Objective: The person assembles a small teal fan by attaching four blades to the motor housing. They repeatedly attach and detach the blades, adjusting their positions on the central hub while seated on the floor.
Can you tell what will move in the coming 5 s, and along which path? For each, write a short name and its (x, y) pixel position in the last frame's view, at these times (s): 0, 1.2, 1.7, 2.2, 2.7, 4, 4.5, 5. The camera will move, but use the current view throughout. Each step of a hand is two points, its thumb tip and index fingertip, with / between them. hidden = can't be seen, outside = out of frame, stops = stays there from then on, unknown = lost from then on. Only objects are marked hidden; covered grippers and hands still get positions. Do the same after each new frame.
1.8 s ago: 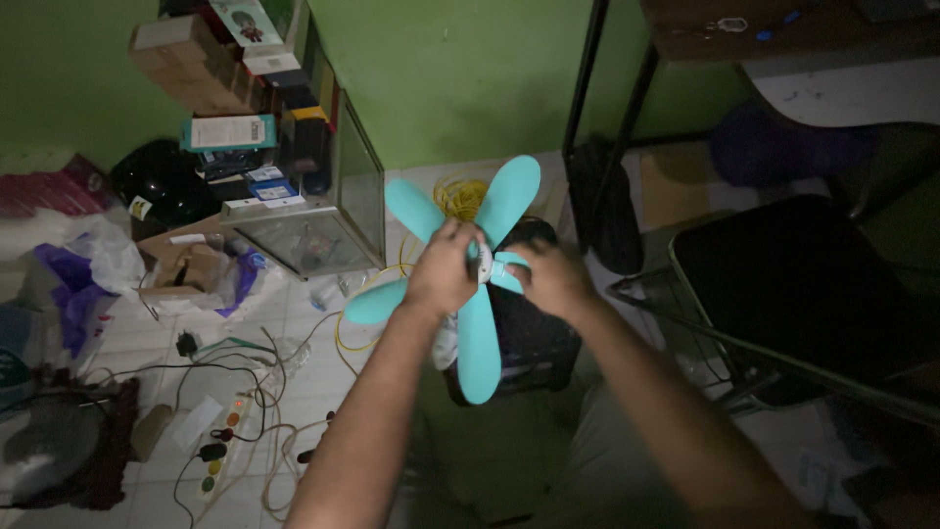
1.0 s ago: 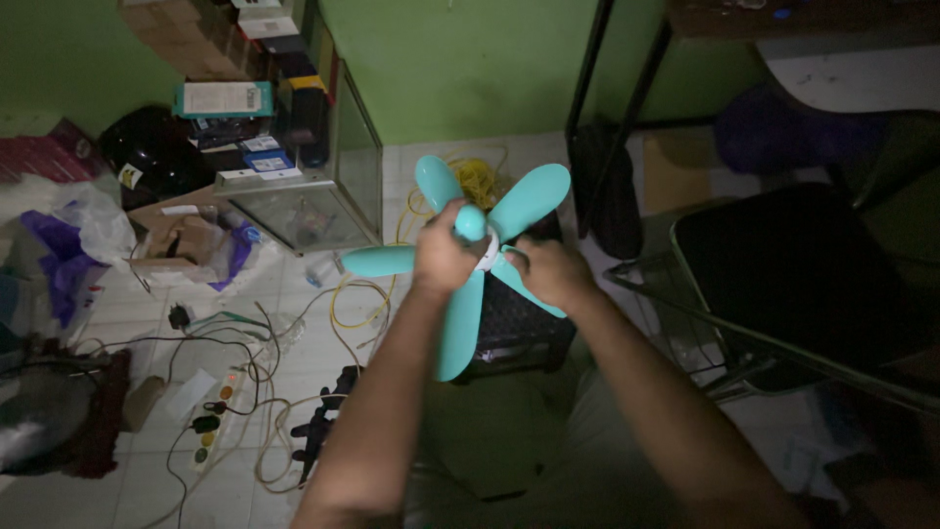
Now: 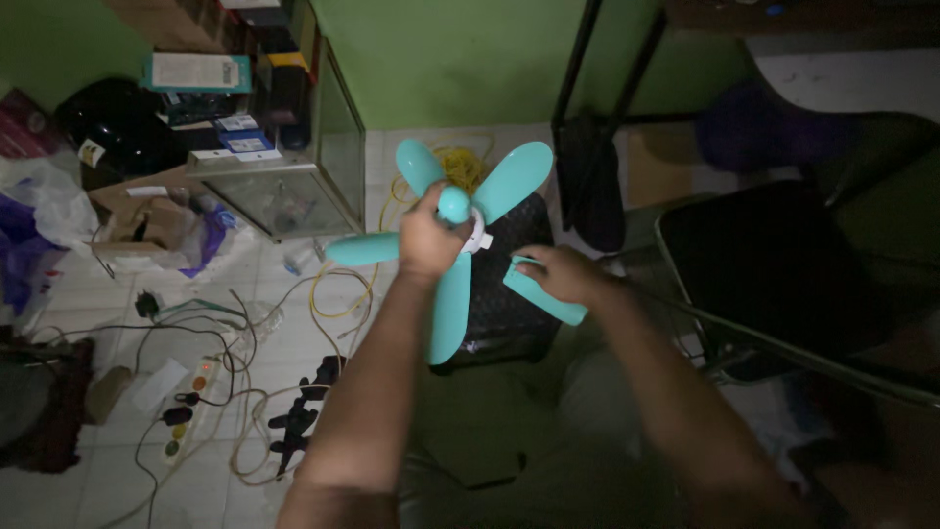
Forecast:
teal fan blade: (545, 294) (523, 289) stops
teal fan blade: (449, 310) (444, 296) (441, 294) (448, 304) (462, 305) (474, 342) (485, 301) (478, 291)
right hand: (520, 273)/(516, 257) (530, 273)/(538, 261) (516, 270)/(523, 268) (447, 305)/(449, 300) (467, 286)/(474, 277) (465, 312)/(475, 281) (487, 280)/(498, 257) (482, 277)/(494, 255)

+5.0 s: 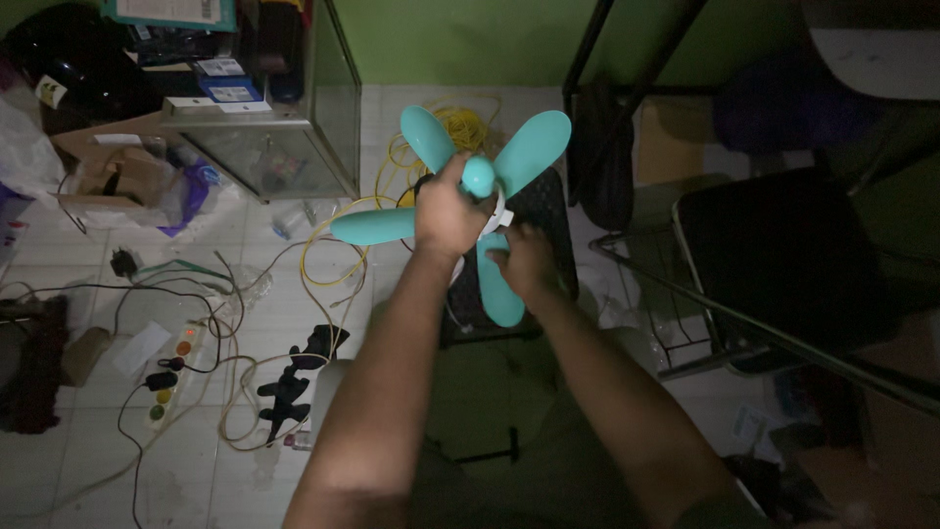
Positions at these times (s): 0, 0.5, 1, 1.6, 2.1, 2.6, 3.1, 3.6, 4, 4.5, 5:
white and teal fan motor housing with clip: (482, 197) (481, 200) (497, 246) (491, 238) (490, 240) (492, 241) (490, 240) (494, 240) (491, 237) (494, 236) (472, 226)
teal fan blade: (533, 150) (537, 158) (544, 259) (555, 292) (558, 303) (561, 307) (558, 310) (541, 326) (541, 321) (538, 319) (544, 327)
teal fan blade: (426, 137) (432, 139) (520, 168) (554, 189) (557, 201) (560, 206) (557, 209) (565, 233) (563, 230) (564, 233) (542, 219)
teal fan blade: (373, 226) (372, 225) (411, 188) (458, 158) (466, 161) (471, 164) (470, 167) (496, 167) (493, 164) (499, 166) (472, 157)
left hand: (494, 192)/(474, 152) (497, 199)/(478, 154) (506, 259)/(515, 210) (511, 245)/(473, 221) (507, 248)/(479, 225) (506, 246)/(480, 222) (505, 245)/(478, 222) (503, 271)/(475, 210) (501, 266)/(479, 227) (498, 259)/(479, 221) (482, 248)/(459, 209)
right hand: (487, 253)/(500, 230) (542, 229)/(546, 219) (534, 238)/(531, 223) (521, 249)/(521, 246) (519, 258)/(518, 257) (519, 263)/(515, 257) (523, 262)/(518, 260) (510, 274)/(507, 269) (502, 281)/(498, 256) (503, 286)/(495, 260) (514, 294)/(514, 266)

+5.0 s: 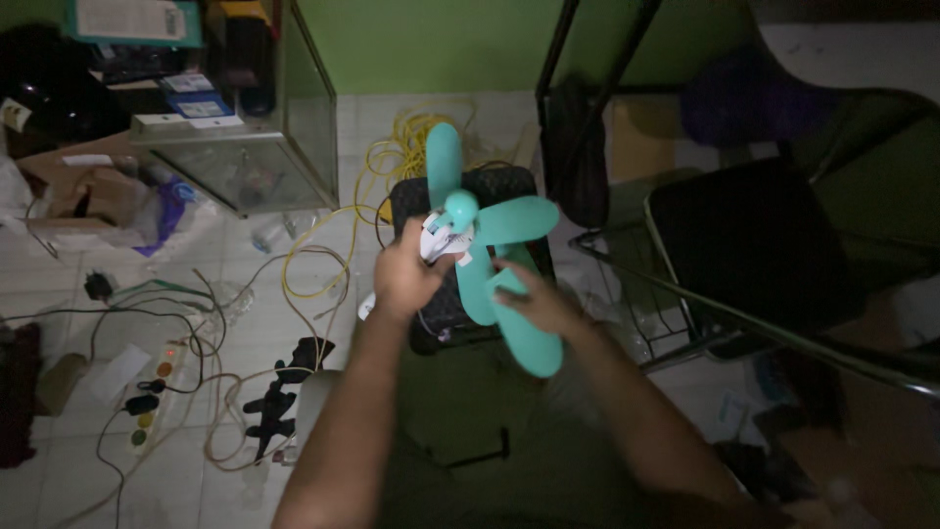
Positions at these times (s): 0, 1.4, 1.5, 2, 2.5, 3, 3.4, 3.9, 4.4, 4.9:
white and teal fan motor housing with clip: (448, 231) (423, 229) (425, 230) (428, 239) (432, 244) (429, 248) (431, 249) (436, 252) (404, 260) (396, 248)
teal fan blade: (527, 326) (524, 256) (526, 257) (522, 237) stops
teal fan blade: (517, 220) (493, 198) (496, 198) (489, 236) (487, 258) (507, 293) (512, 289) (509, 293) (512, 296) (499, 303)
teal fan blade: (444, 163) (406, 158) (410, 159) (438, 164) (475, 182) (485, 195) (484, 190) (482, 191) (477, 191) (482, 201)
left hand: (460, 252)/(435, 215) (442, 248)/(407, 220) (442, 249)/(406, 220) (446, 259)/(418, 226) (451, 279)/(420, 229) (447, 274)/(429, 230) (447, 277)/(433, 233) (446, 279)/(461, 241) (450, 279)/(470, 253) (437, 266)/(450, 243)
right hand: (496, 295)/(495, 268) (521, 230)/(529, 214) (524, 233)/(528, 219) (489, 260)/(480, 217) (476, 283)/(469, 239) (457, 279)/(460, 250) (464, 277)/(457, 245) (463, 278)/(461, 251) (467, 279)/(466, 258) (453, 269)/(450, 256)

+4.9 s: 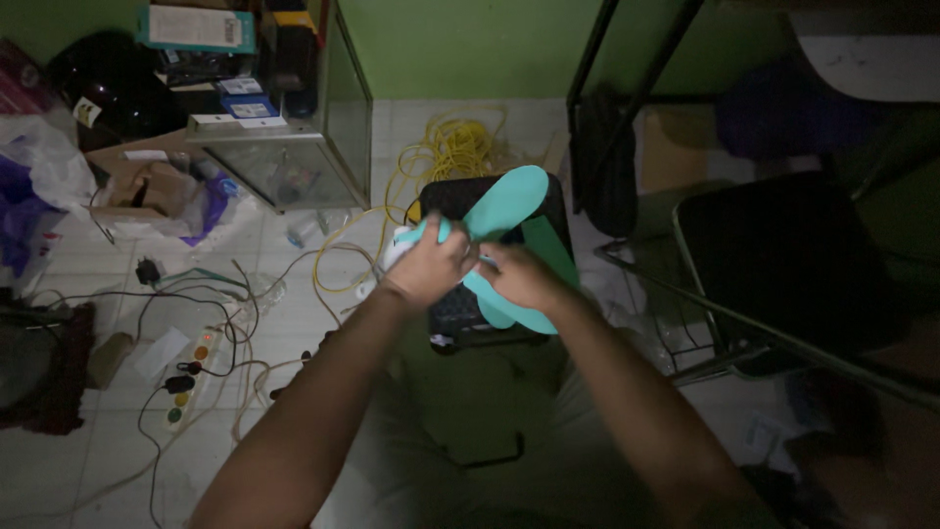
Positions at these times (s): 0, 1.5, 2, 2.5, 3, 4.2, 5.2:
white and teal fan motor housing with clip: (419, 245) (407, 275) (382, 266) (378, 267) (378, 266) (432, 254) (431, 232)
teal fan blade: (517, 304) (561, 296) (565, 211) (487, 262) (463, 283) (451, 289) (451, 289)
teal fan blade: (505, 203) (479, 236) (446, 212) (440, 211) (443, 212) (543, 241) (480, 281)
left hand: (458, 265)/(472, 243) (420, 305)/(453, 277) (394, 292)/(420, 266) (393, 288)/(419, 265) (392, 289)/(421, 265) (399, 263)/(457, 223) (454, 234)/(434, 202)
right hand: (473, 268)/(472, 256) (529, 250)/(513, 244) (562, 185)/(567, 160) (487, 233)/(498, 211) (462, 251)/(473, 225) (479, 281)/(475, 227) (457, 298)/(474, 257)

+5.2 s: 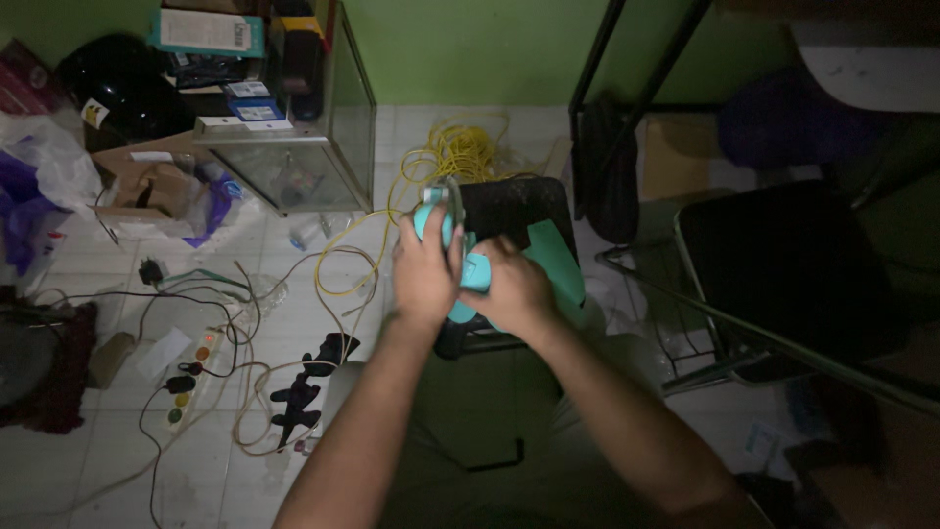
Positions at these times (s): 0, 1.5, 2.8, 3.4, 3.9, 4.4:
white and teal fan motor housing with clip: (438, 228) (405, 218) (399, 229) (391, 231) (392, 249) (398, 239)
teal fan blade: (485, 275) (531, 314) (496, 210) (483, 193) stops
left hand: (460, 231)/(441, 199) (413, 235)/(396, 208) (404, 244)/(376, 222) (390, 241)/(351, 219) (374, 220)/(319, 181) (362, 192)/(331, 150)
right hand: (462, 293)/(479, 254) (507, 268)/(501, 260) (532, 210)/(533, 194) (467, 262)/(451, 185) (429, 294)/(426, 247) (438, 339)/(435, 293)

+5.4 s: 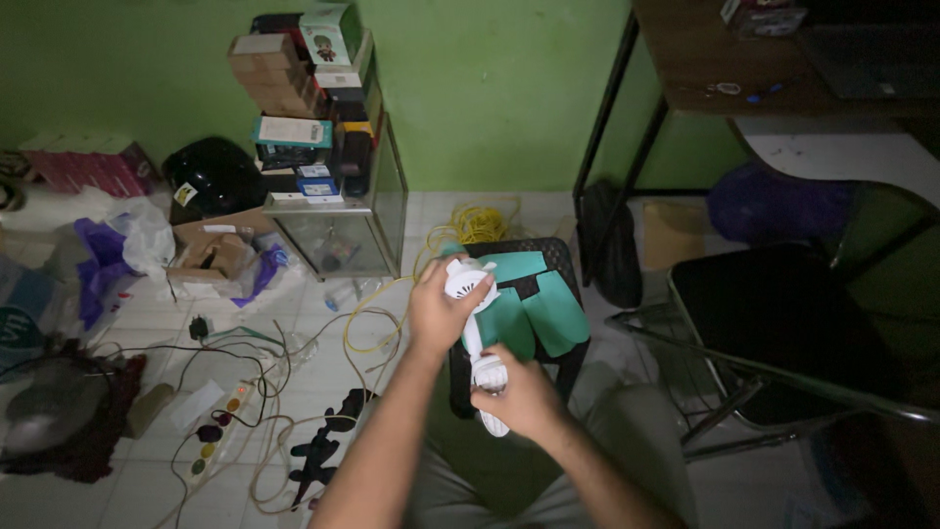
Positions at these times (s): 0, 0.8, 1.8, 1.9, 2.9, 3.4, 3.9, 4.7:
white and teal fan motor housing with clip: (470, 294) (464, 292) (459, 316) (464, 315) (459, 329) (462, 328) (470, 329) (475, 330)
teal fan blade: (567, 306) (567, 306) (567, 306) (567, 306) (567, 306) (549, 283) (551, 282) (565, 272)
left hand: (490, 282)/(467, 259) (475, 284)/(437, 256) (472, 340)/(445, 316) (475, 340)/(451, 317) (468, 346)/(465, 312) (470, 340)/(478, 319) (480, 344)/(490, 325) (485, 353)/(498, 330)
right hand: (475, 393)/(482, 357) (474, 416)/(483, 379) (452, 445)/(463, 404) (452, 445)/(463, 409) (480, 455)/(470, 423) (546, 308)/(568, 276) (555, 314)/(567, 280) (577, 276)/(587, 271)

